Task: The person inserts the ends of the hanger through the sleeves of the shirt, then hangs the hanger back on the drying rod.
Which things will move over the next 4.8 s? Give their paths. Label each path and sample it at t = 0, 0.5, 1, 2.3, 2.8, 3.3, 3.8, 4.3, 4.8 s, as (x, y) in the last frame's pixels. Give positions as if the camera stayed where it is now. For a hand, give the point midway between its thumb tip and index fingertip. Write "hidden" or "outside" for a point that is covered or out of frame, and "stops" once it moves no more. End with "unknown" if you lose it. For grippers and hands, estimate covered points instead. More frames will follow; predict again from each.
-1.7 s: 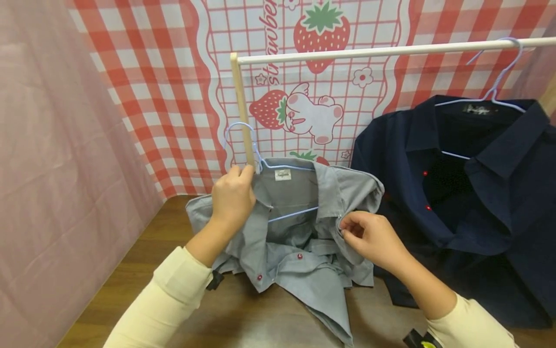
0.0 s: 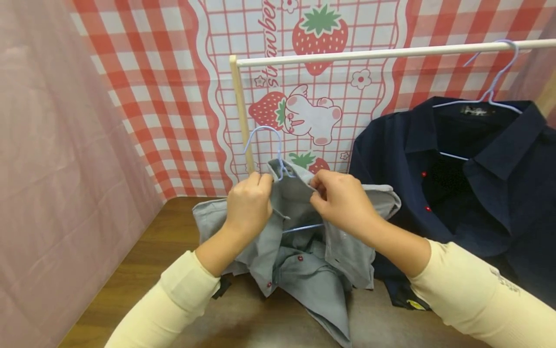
light blue wire hanger: (283, 181) (281, 178) (266, 176) (260, 175) (255, 169) (260, 171) (273, 182) (284, 185) (292, 185)
left hand: (269, 185) (269, 181) (256, 181) (252, 182) (246, 179) (251, 179) (262, 187) (269, 189) (264, 191)
right hand: (319, 190) (307, 196) (366, 188) (379, 194) (370, 211) (369, 196) (328, 190) (329, 188) (337, 191)

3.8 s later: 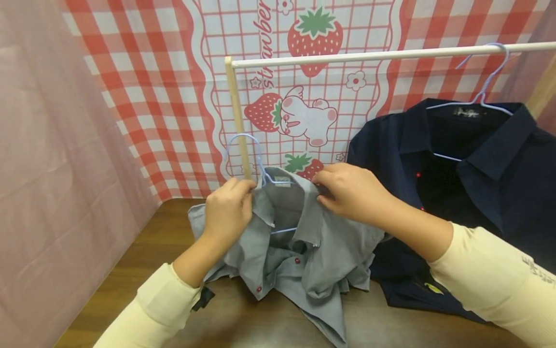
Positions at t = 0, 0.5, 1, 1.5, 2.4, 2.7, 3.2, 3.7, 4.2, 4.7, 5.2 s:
gray button-up shirt: (291, 245) (291, 245) (292, 246) (292, 243) (296, 243) (299, 244) (310, 243) (329, 233) (347, 216) (361, 193) (356, 172)
light blue wire hanger: (268, 183) (280, 186) (287, 186) (287, 181) (296, 180) (304, 183) (324, 180) (349, 158) (372, 134) (392, 107) (388, 73)
left hand: (257, 188) (265, 190) (259, 192) (257, 187) (266, 184) (264, 184) (252, 163) (243, 133) (245, 123) stops
right hand: (323, 191) (325, 189) (332, 192) (338, 191) (350, 197) (357, 201) (379, 202) (408, 183) (433, 161) (457, 135) (451, 104)

